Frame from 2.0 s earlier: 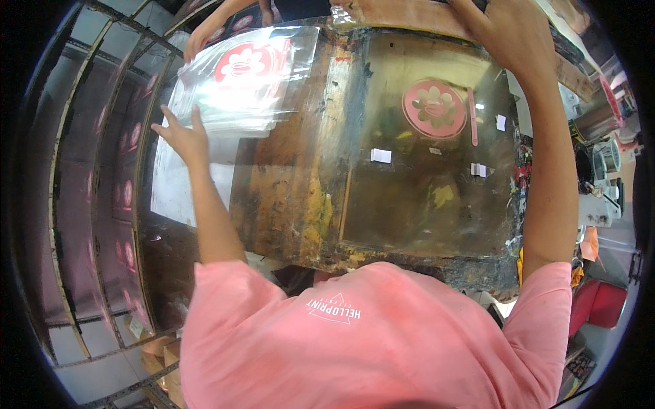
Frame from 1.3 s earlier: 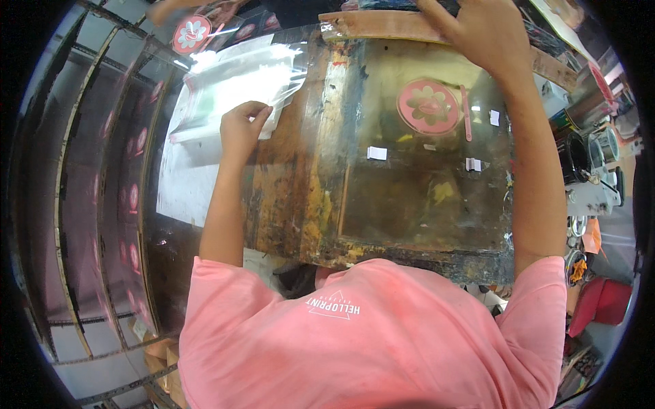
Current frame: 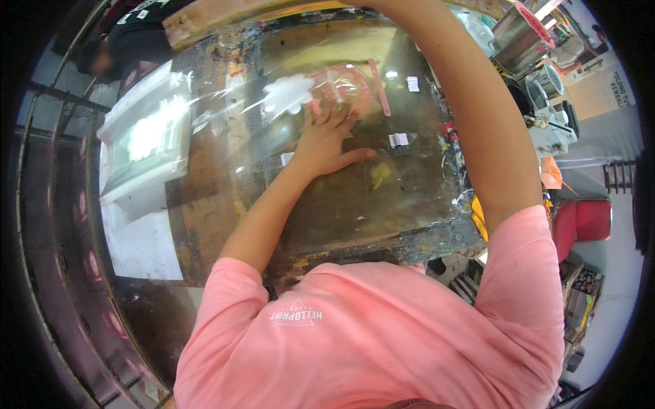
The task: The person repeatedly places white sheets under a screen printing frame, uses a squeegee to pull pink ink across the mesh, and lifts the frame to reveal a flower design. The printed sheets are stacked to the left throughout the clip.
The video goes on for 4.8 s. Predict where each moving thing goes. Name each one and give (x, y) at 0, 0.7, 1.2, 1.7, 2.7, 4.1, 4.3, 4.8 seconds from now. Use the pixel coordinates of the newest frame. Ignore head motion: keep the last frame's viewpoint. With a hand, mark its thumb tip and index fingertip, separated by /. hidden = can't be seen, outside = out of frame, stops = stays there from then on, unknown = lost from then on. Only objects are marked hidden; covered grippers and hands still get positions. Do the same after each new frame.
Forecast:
wooden screen printing frame: (307, 6) (299, 17) (323, 62) (333, 90) (308, 41) outside outside outside
dark squeegee: hidden hidden (348, 76) (349, 133) (339, 41) outside outside hidden
clear plastic sheet with flower design: (289, 95) (335, 91) hidden hidden (319, 104) (129, 126) (168, 43) (168, 43)
clear plastic sheet with flower design: (146, 135) (146, 135) (146, 135) (146, 135) (146, 135) hidden (163, 130) (255, 108)
left hand: (370, 154)/(355, 111) (410, 185)/(402, 119) (281, 125)/(254, 104) (313, 185)/(270, 152) (295, 134)/(228, 103) (195, 151)/(185, 137) (197, 129)/(195, 124) (348, 179)/(321, 120)
right hand: outside outside (310, 83)/(323, 53) (338, 150)/(339, 131) (300, 43)/(325, 21) outside outside outside

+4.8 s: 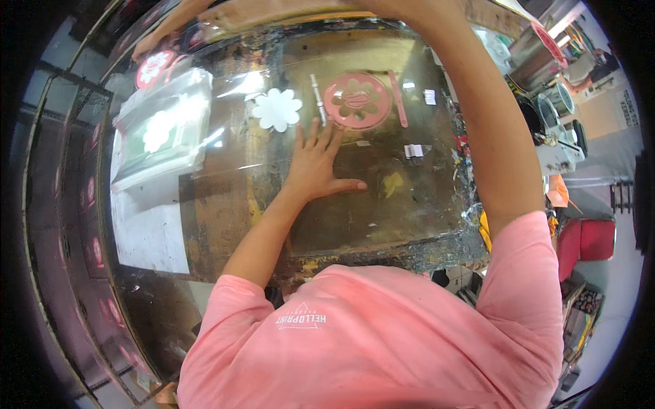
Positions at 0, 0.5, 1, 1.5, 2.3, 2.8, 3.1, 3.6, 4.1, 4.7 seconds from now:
wooden screen printing frame: (343, 8) (332, 11) (333, 12) (350, 79) (354, 95) (355, 85) (340, 30) outside (314, 3) outside
dark squeegee: hidden hidden hidden (372, 105) (365, 103) (376, 136) (363, 3) outside outside outside
clear plastic sheet with flower design: (276, 109) (353, 99) (354, 100) hidden hidden hidden (345, 103) (269, 75) (190, 95) (181, 61)
clear plastic sheet with flower design: (159, 131) (159, 131) (159, 131) (159, 131) (159, 131) (159, 131) (159, 131) (159, 131) (159, 131) (218, 115)
left hand: (362, 186)/(339, 126) (434, 188)/(413, 126) (435, 184)/(420, 127) (318, 163)/(290, 138) (324, 190)/(286, 169) (319, 162)/(276, 136) (334, 155)/(279, 122) (205, 106)/(186, 89) (153, 131)/(134, 132) (253, 120)/(243, 123)
right hand: outside outside outside (364, 111)/(355, 97) (348, 116)/(349, 99) (351, 146)/(364, 130) (321, 8)/(363, 2) outside outside outside

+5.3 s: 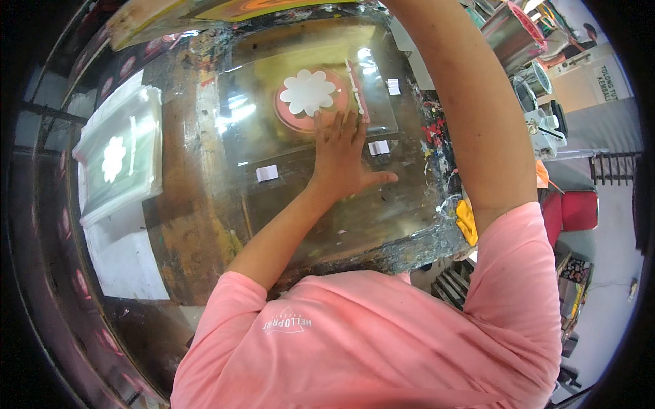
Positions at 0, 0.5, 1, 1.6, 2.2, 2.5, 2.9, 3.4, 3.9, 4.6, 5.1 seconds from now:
wooden screen printing frame: (271, 8) (268, 14) (298, 55) (309, 94) (306, 85) (286, 55) outside outside outside (280, 11) (260, 10)
dark squeegee: outside outside (313, 22) (325, 115) (335, 140) (308, 23) outside outside outside hidden hidden
clear plastic sheet with flower design: (307, 92) (311, 97) (304, 107) (304, 107) (304, 107) (304, 107) (304, 84) (147, 97) (127, 70) hidden hidden
clear plastic sheet with flower design: (114, 158) (114, 158) (114, 158) (114, 158) (114, 158) (114, 158) (114, 158) (114, 158) (116, 163) (292, 93) (311, 98)
left hand: (392, 180)/(359, 117) (395, 183)/(366, 125) (265, 119)/(235, 94) (289, 199)/(246, 173) (281, 181)/(230, 152) (269, 143)/(205, 110) (258, 113)/(228, 94) (104, 142)/(90, 135) (125, 168)/(127, 169) (376, 173)/(344, 112) (391, 183)/(365, 121)
right hand: outside outside (261, 35)/outside (305, 132)/(307, 112) (310, 149)/(322, 128) (257, 30)/(303, 12) outside outside outside outside outside

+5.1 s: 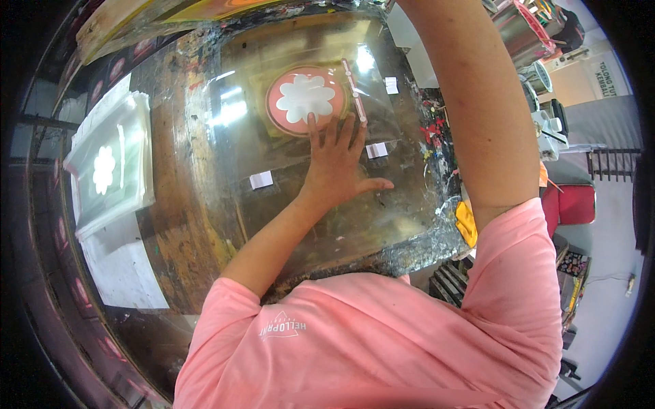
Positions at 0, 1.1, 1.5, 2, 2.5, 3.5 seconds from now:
wooden screen printing frame: (246, 10) (301, 91) (304, 96) (298, 86) outside outside
dark squeegee: hidden (295, 27) (323, 118) (329, 141) (310, 86) outside
left hand: (389, 187)/(362, 122) (284, 204)/(240, 191) (283, 204)/(239, 186) (264, 179)/(219, 146) (286, 167)/(241, 139) (128, 184)/(115, 175)
right hand: outside (276, 36)/(275, 25) (303, 135)/(304, 115) (296, 157)/(310, 134) outside outside

